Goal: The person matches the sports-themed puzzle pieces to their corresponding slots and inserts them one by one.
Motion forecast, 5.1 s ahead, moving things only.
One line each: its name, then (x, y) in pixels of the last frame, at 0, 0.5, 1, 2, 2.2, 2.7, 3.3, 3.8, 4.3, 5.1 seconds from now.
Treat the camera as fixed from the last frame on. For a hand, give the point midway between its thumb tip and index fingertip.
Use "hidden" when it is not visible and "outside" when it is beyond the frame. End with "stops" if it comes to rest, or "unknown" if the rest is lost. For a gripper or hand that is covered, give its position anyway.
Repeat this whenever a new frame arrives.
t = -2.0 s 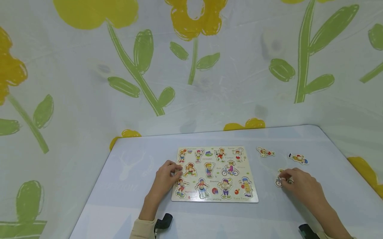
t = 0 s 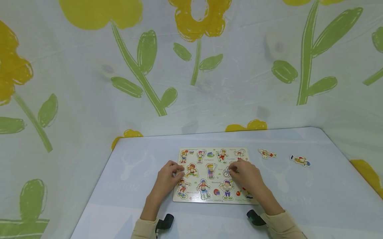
red-skirted badminton player puzzle piece: (267, 154) (267, 154) (267, 154) (267, 154) (268, 157) (268, 161) (268, 160) (255, 159) (241, 156) (241, 156)
right hand: (228, 172) (228, 172) (229, 172) (268, 156) (268, 158) (268, 161) (267, 162) (254, 159) (239, 157) (238, 157)

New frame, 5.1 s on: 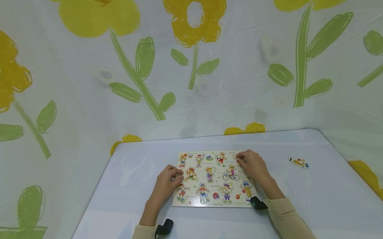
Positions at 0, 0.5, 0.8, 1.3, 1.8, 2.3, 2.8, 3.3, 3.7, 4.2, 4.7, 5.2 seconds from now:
blue-capped ball player puzzle piece: (299, 163) (299, 163) (299, 163) (299, 163) (299, 163) (298, 161) (298, 162) (297, 163) (297, 163) (278, 161) (253, 180) (248, 191)
right hand: (236, 159) (238, 161) (239, 161) (246, 159) (270, 157) (294, 158) (299, 162) (298, 163) (298, 163) (277, 161) (251, 181) (246, 193)

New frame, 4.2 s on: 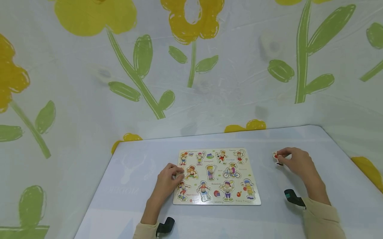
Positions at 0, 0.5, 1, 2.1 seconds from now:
blue-capped ball player puzzle piece: (279, 158) (253, 178) (249, 189) (249, 188)
right hand: (278, 158) (252, 179) (247, 191) (246, 190)

